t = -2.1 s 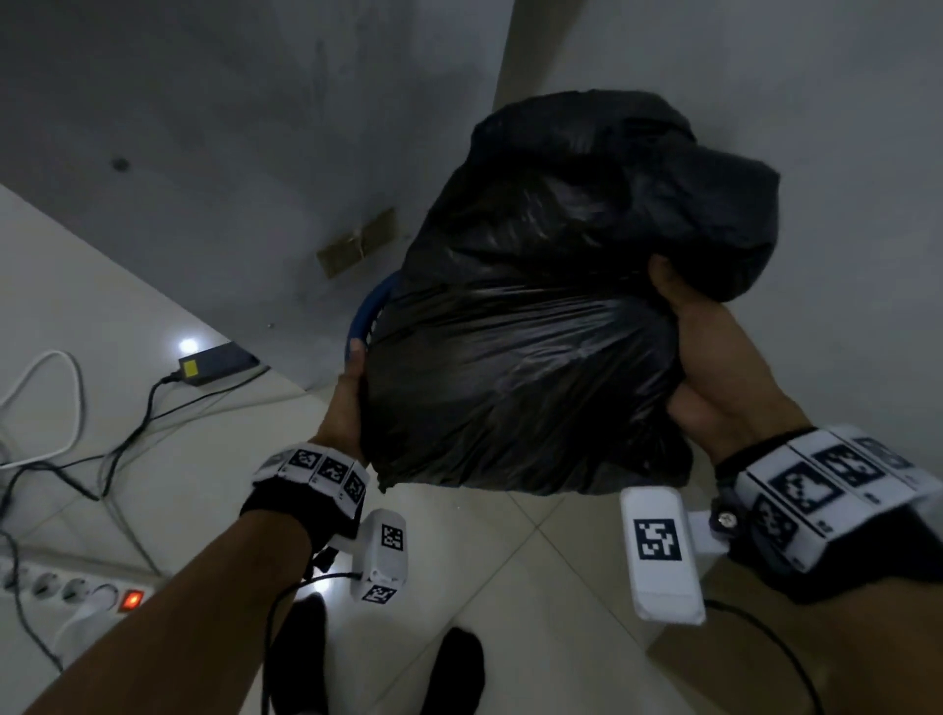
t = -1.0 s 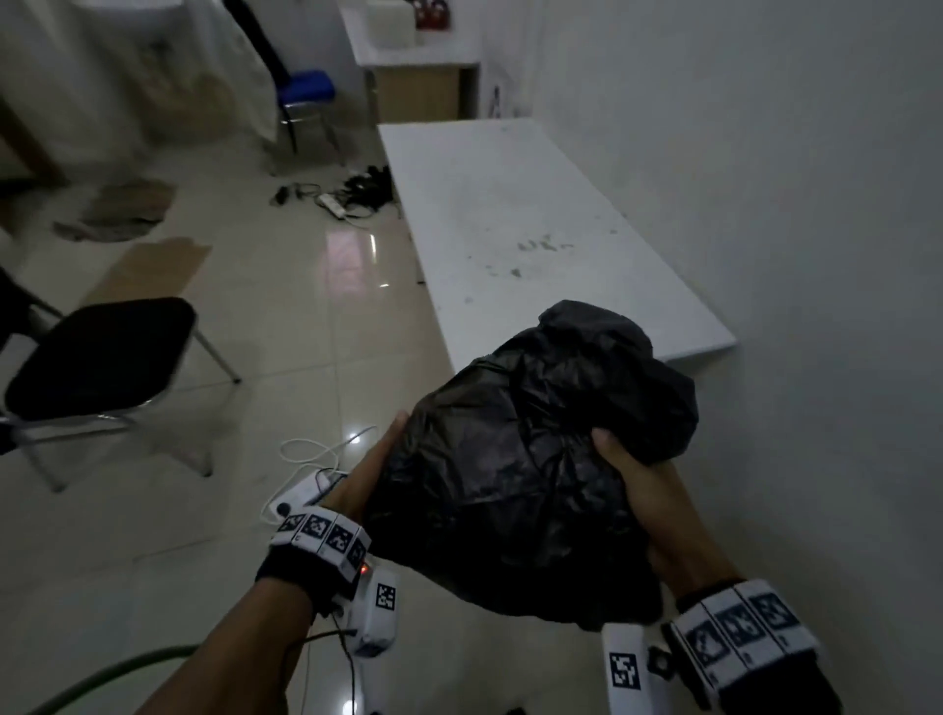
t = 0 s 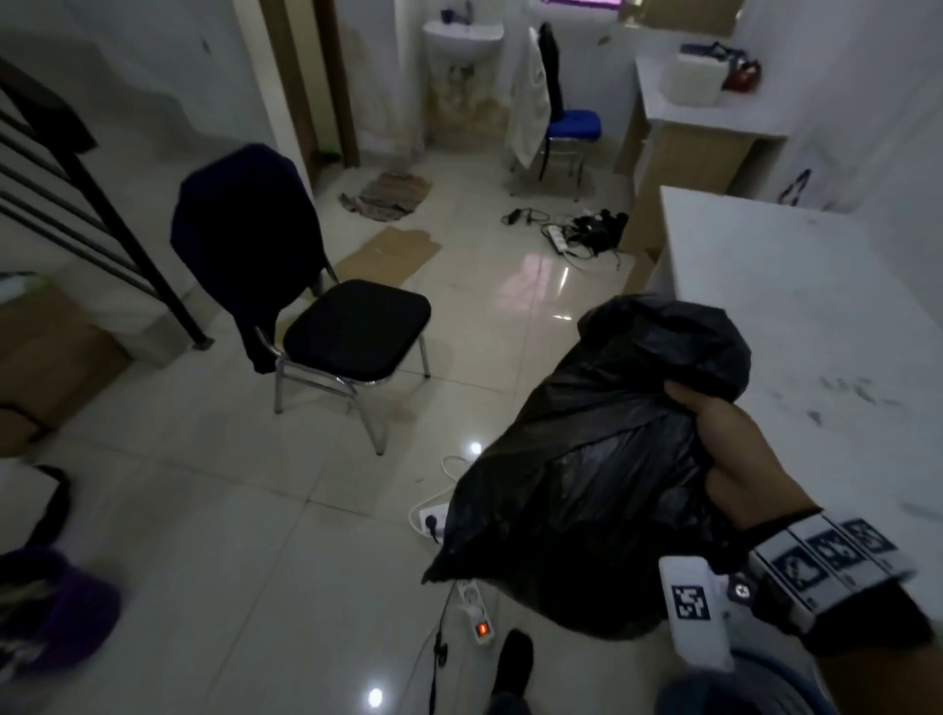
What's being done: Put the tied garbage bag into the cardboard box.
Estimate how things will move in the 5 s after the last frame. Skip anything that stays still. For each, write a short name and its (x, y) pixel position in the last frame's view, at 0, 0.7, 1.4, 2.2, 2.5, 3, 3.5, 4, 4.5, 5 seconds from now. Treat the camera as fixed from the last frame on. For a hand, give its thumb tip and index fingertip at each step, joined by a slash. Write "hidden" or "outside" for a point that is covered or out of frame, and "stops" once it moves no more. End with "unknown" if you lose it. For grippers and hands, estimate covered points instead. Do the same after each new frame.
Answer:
open brown cardboard box: hidden hidden hidden hidden (696, 226) (696, 226) (696, 226) (692, 260) (686, 271) (677, 275)

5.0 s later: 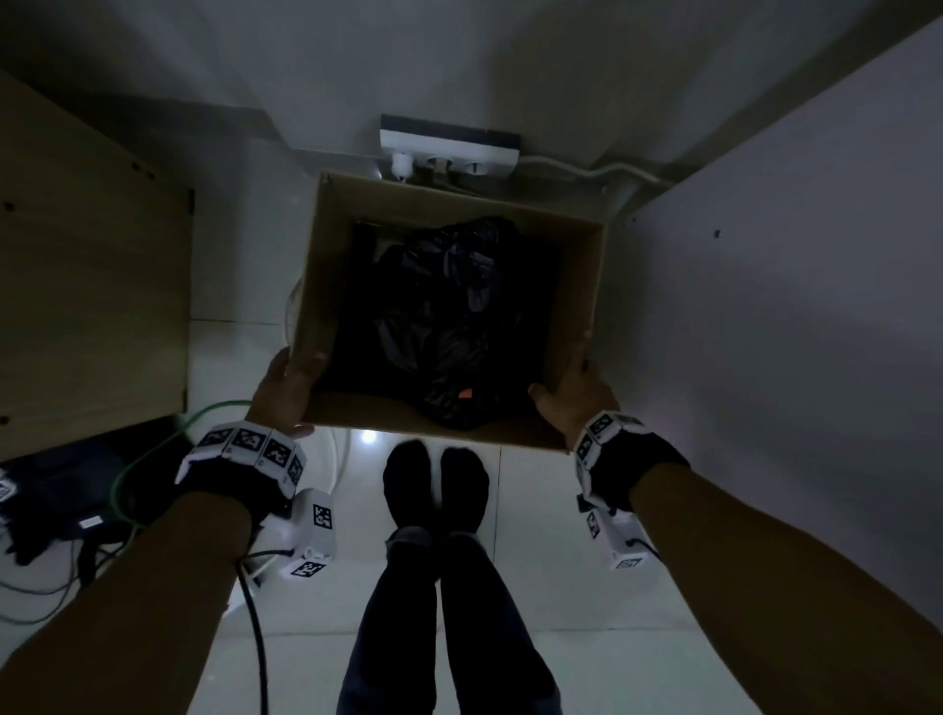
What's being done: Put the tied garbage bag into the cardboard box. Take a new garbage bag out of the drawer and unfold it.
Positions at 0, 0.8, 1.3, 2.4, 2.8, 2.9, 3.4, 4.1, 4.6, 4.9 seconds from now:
open brown cardboard box: (449, 313) (443, 374) (443, 374) (443, 374) (443, 374) (443, 374) (443, 374) hidden hidden hidden

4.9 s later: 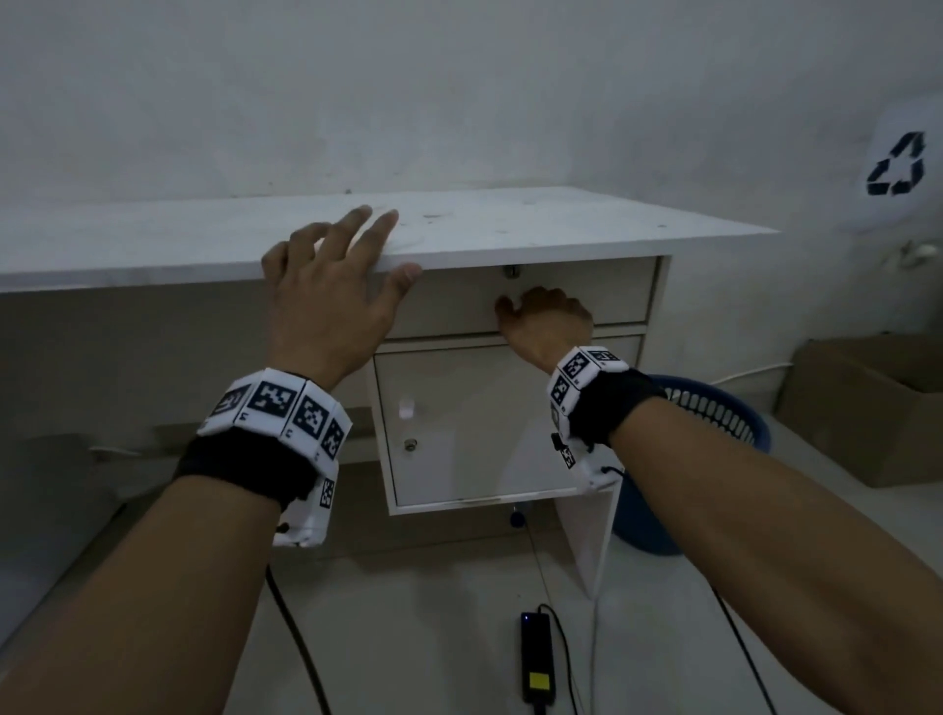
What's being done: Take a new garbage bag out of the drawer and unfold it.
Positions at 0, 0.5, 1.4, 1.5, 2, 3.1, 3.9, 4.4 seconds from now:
white desk drawer: (511, 299) (535, 332) (541, 366) (541, 367) (543, 366) (545, 365) (549, 323) (519, 307)
empty dark gray garbage bag: hidden hidden (466, 293) (466, 293) (471, 283) (641, 579) (593, 472) (515, 415)
left hand: (414, 267)/(386, 213) (432, 305)/(388, 220) (413, 328)/(372, 338) (415, 337)/(365, 336) (423, 336)/(375, 296) (425, 335)/(375, 296) (399, 292)/(390, 217) (408, 313)/(389, 245)
right hand: (505, 295)/(527, 313) (525, 346)/(572, 389) (542, 278)/(555, 292) (511, 281)/(545, 318) (487, 283)/(541, 313) (527, 388)/(575, 447) (537, 335)/(573, 371) (509, 302)/(535, 320)

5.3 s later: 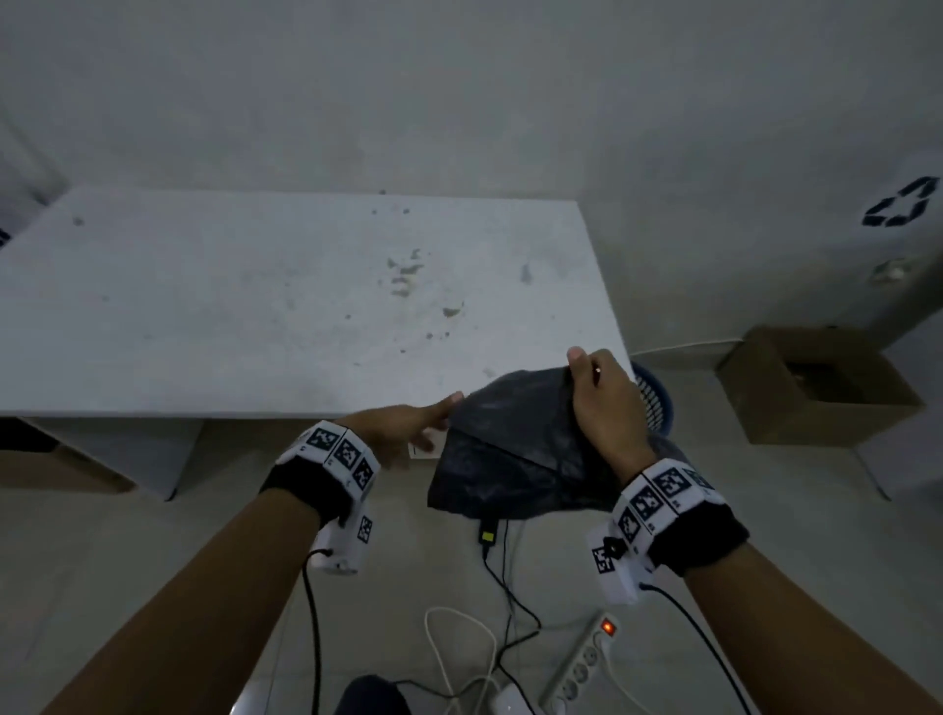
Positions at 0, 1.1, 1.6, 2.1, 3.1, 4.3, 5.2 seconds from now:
empty dark gray garbage bag: (530, 447) (387, 270) (374, 296) (370, 245) (367, 244) (372, 262) (373, 242)
left hand: (475, 392)/(450, 426) (347, 264)/(340, 279) (370, 279)/(354, 304) (356, 230)/(360, 242) (358, 274)/(346, 270) (369, 281)/(364, 249) (342, 226)/(341, 220)
right hand: (572, 350)/(577, 382) (361, 288)/(371, 307) (373, 297)/(397, 301) (362, 263)/(367, 266) (389, 255)/(399, 240) (406, 280)/(417, 294) (445, 266)/(451, 274)

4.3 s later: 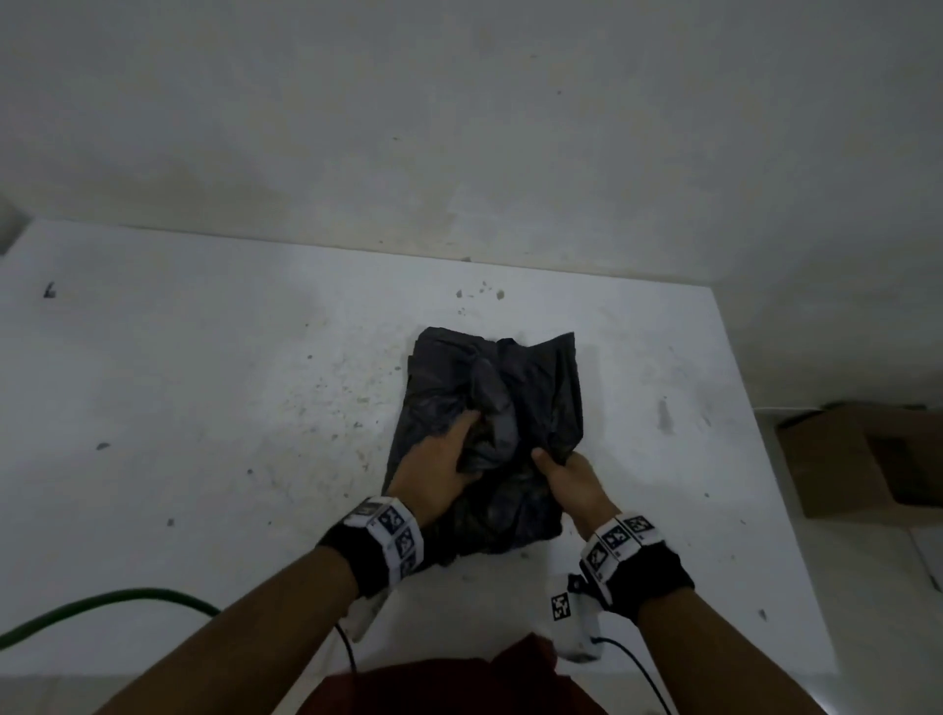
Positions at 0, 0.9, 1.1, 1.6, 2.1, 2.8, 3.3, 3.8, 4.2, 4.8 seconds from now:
empty dark gray garbage bag: (494, 435) (507, 423) (509, 426) (457, 427) (494, 437) (472, 454) (433, 439) (490, 422) (481, 443) (491, 431)
left hand: (493, 471)/(478, 407) (482, 431)/(456, 379) (488, 492)/(469, 460) (373, 413)/(367, 359) (349, 432)/(323, 434) (366, 507)/(385, 465) (490, 428)/(486, 429) (355, 395)/(364, 390) (380, 373)/(379, 331) (411, 359)/(421, 366)
right hand: (530, 448)/(534, 451) (582, 426)/(584, 431) (584, 432)/(585, 435) (556, 427)/(590, 377) (543, 477)/(559, 438) (556, 398)/(576, 367) (490, 432)/(479, 450) (617, 386)/(612, 402) (558, 413)/(585, 355) (418, 422)/(408, 410)

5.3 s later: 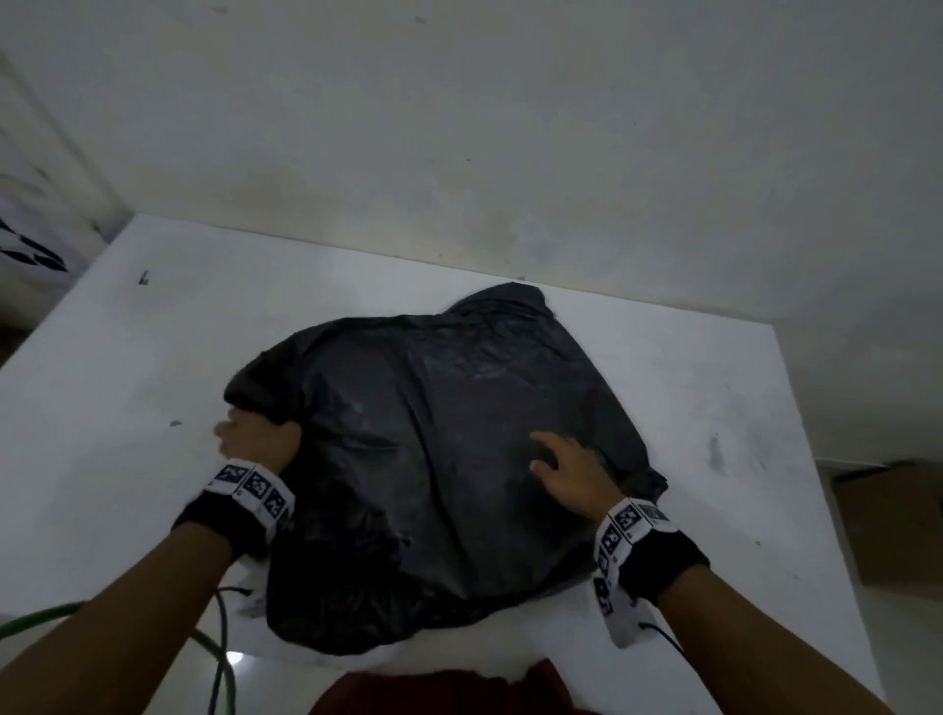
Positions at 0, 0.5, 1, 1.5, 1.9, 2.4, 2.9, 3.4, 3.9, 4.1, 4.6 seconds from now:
empty dark gray garbage bag: (442, 464) (487, 470) (484, 468) (479, 479) (467, 475) (516, 433) (533, 439) (536, 439) (560, 446) (556, 451) (564, 462)
left hand: (293, 429)/(247, 422) (465, 508)/(469, 470) (482, 531)/(488, 467) (409, 384)/(412, 402) (397, 359)/(383, 359) (333, 285)/(350, 303) (344, 297)/(373, 322) (448, 357)/(439, 370) (491, 398)/(478, 408) (469, 373)/(479, 390) (396, 370)/(432, 387)
right hand: (531, 464)/(530, 435) (570, 487)/(584, 449) (606, 489)/(614, 477) (575, 535)/(609, 602) (576, 562)/(583, 549) (736, 386)/(725, 378) (611, 400)/(609, 440) (632, 314)/(629, 316) (549, 362)/(567, 366) (575, 411)/(580, 389) (712, 458)/(723, 439)

